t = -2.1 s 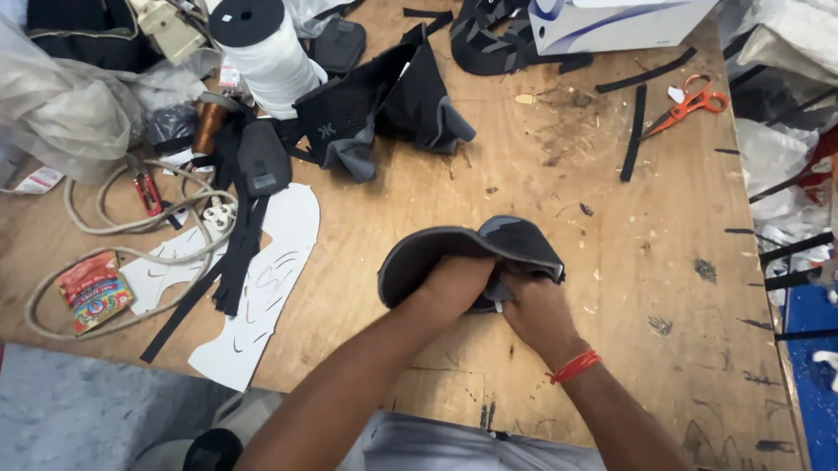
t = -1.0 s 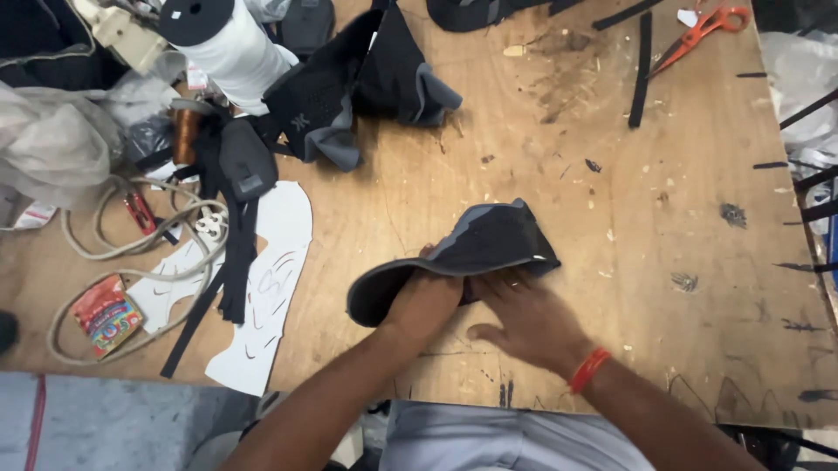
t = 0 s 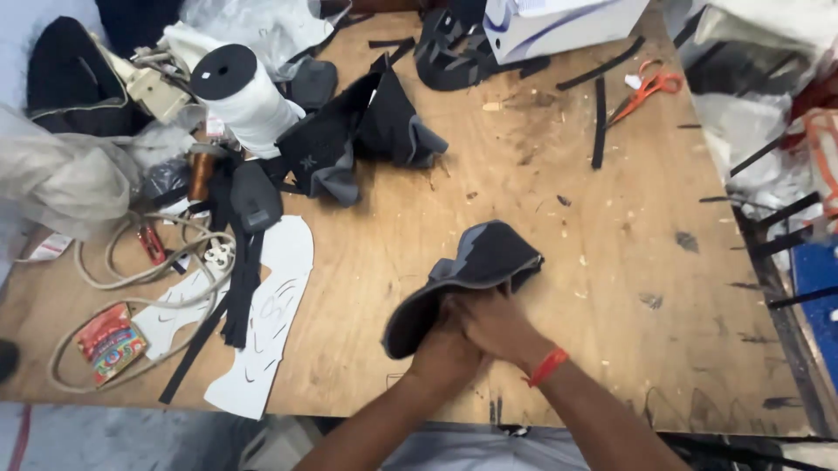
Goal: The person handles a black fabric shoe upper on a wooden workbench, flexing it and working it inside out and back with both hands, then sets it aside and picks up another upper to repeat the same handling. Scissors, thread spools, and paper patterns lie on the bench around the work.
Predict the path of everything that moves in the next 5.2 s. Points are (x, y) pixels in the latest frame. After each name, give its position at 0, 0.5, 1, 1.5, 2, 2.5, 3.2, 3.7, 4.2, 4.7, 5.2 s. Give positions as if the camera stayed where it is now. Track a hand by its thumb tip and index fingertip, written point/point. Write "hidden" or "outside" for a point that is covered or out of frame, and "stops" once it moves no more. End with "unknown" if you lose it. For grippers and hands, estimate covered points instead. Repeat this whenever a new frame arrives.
black and grey shoe upper: (465, 277) (429, 290) (472, 259) (507, 271) (519, 264) (512, 264) (517, 266) (526, 257) (510, 275) (502, 268) (412, 259)
left hand: (483, 347)/(480, 316) (499, 328)/(481, 294) (460, 297)/(469, 275) (463, 284)/(469, 261) (470, 296)/(481, 268) (482, 294)/(477, 286) (507, 334)/(495, 272) (530, 346)/(513, 277) (535, 371)/(511, 325) (494, 340)/(504, 310) (392, 291)/(385, 280)
right hand: (462, 313)/(451, 294) (489, 257)/(473, 226) (477, 295)/(452, 271) (503, 284)/(483, 263) (501, 265)/(496, 251) (509, 275)/(498, 264) (523, 296)/(507, 273) (527, 293)/(506, 284) (496, 300)/(475, 284) (475, 320)/(452, 302) (460, 337)/(445, 306)

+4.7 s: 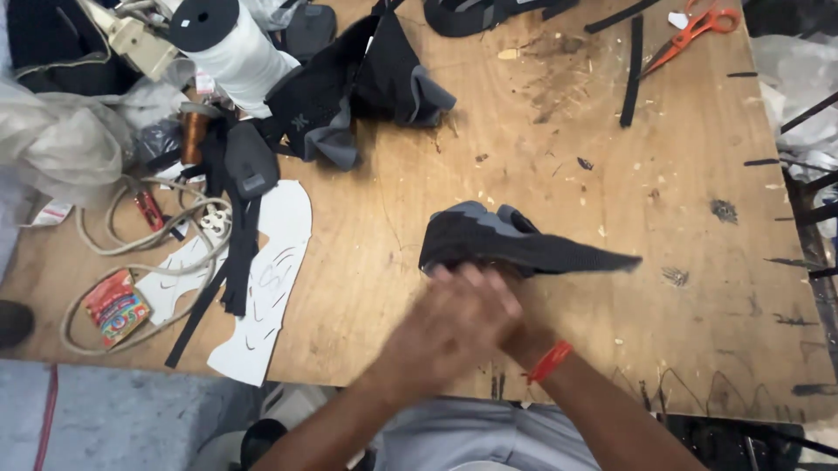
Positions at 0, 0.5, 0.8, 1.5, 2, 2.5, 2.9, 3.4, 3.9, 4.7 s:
black and grey shoe upper: (504, 245) (405, 236) (439, 262) hidden hidden hidden hidden hidden hidden hidden
black and grey shoe upper: (318, 102) (318, 102) (318, 102) (318, 102) (368, 153) (435, 319) (444, 310) (499, 306) (473, 358) (468, 235)
left hand: (487, 327)/(497, 297) (384, 269)/(378, 257) (406, 285)/(390, 270) (253, 122)/(239, 59) (392, 258)/(397, 248) (453, 375)/(474, 356) (474, 369)/(481, 341) (436, 336)/(451, 340) (430, 251)/(436, 237) (486, 307)/(492, 285)
right hand: (473, 299)/(450, 280) (454, 319)/(439, 286) (428, 352)/(427, 310) (524, 341)/(524, 332) (505, 346)/(519, 303) (511, 364)/(522, 295) (511, 332)/(495, 274) (554, 335)/(523, 278) (573, 370)/(518, 333) (534, 255)/(533, 244)

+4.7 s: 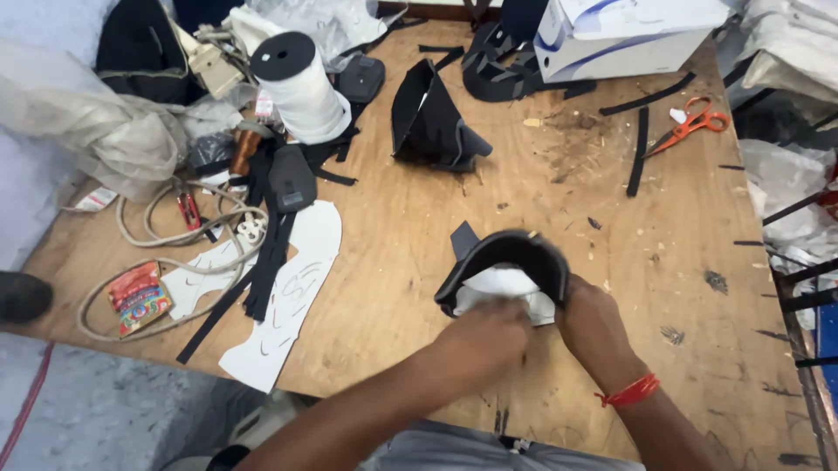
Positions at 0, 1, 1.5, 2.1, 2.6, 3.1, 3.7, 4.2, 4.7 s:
black and grey shoe upper: (504, 272) (531, 256) (538, 262) (536, 272) (519, 258) (540, 256) (532, 285) (533, 274) (558, 283)
left hand: (516, 340)/(522, 321) (507, 285)/(509, 270) (502, 305)/(508, 277) (498, 310)/(500, 289) (527, 315)/(520, 275) (531, 319)/(523, 287) (540, 290)/(547, 274) (530, 305)/(534, 278) (545, 300)/(545, 301)
right hand: (559, 300)/(557, 290) (532, 283)/(533, 266) (549, 289)/(543, 283) (534, 298)/(540, 294) (518, 284)/(511, 282) (517, 258)/(522, 248) (530, 289)/(528, 272) (531, 303)/(526, 291) (533, 316)/(528, 297)

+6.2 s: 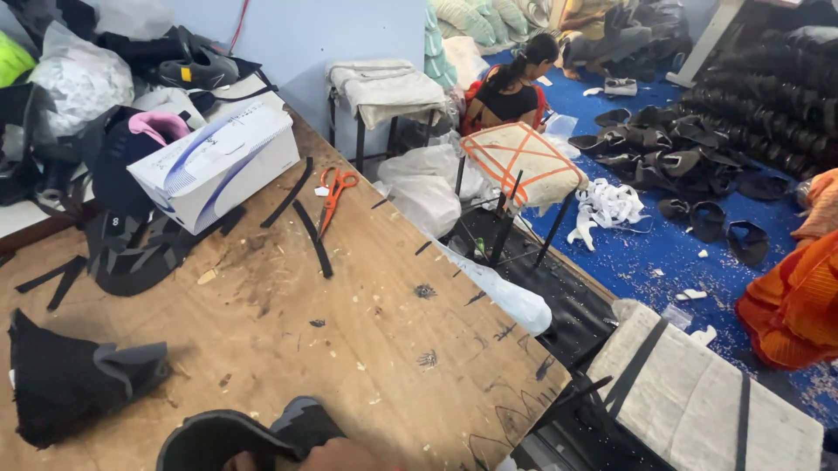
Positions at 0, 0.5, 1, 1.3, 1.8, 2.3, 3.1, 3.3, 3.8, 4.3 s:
black and grey shoe upper: hidden (311, 424) (306, 427) (309, 428) (323, 414) (245, 467) outside outside (251, 449) (245, 451)

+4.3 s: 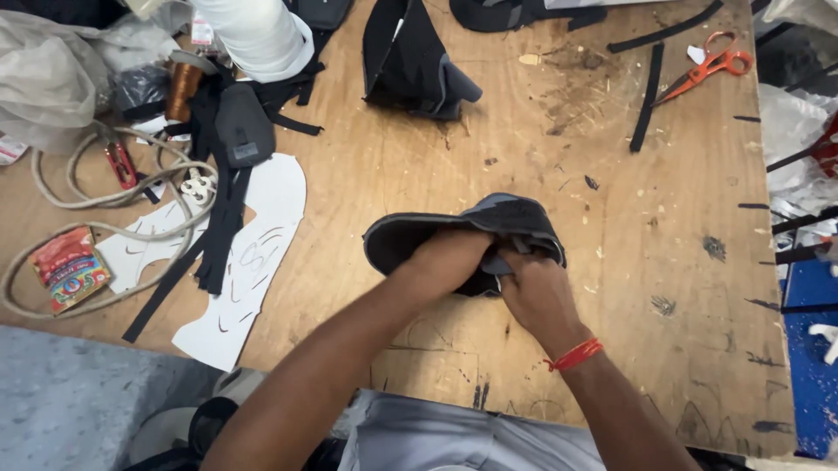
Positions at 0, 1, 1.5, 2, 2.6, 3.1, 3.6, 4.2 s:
black and grey shoe upper: (469, 235) (481, 269) (468, 250) (469, 242) (477, 263) (469, 257) (441, 264) (499, 265)
left hand: (489, 249)/(501, 235) (473, 303)/(478, 257) (448, 285)/(462, 257) (453, 273)/(466, 245) (466, 316)/(478, 290) (472, 334)/(479, 299) (481, 325)/(485, 274) (447, 293)/(463, 263)
right hand: (507, 273)/(497, 252) (478, 322)/(495, 291) (452, 327)/(472, 277) (463, 311)/(474, 271) (474, 281)/(464, 258) (471, 292)/(462, 272) (508, 246)/(494, 213) (463, 293)/(451, 253)

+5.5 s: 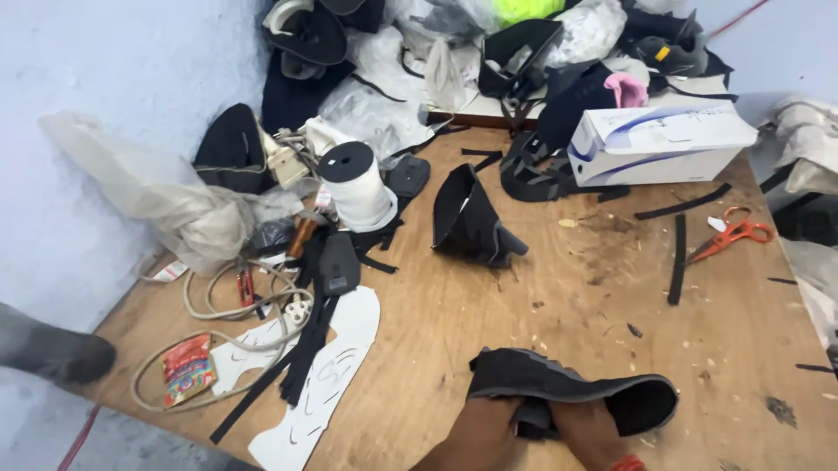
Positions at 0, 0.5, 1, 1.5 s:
left hand: (509, 419)/(521, 390) (526, 435)/(526, 424) (521, 468)/(536, 411) outside/(556, 410)
right hand: (557, 404)/(545, 371) (554, 398)/(541, 371) (568, 420)/(546, 380) (580, 449)/(564, 429)

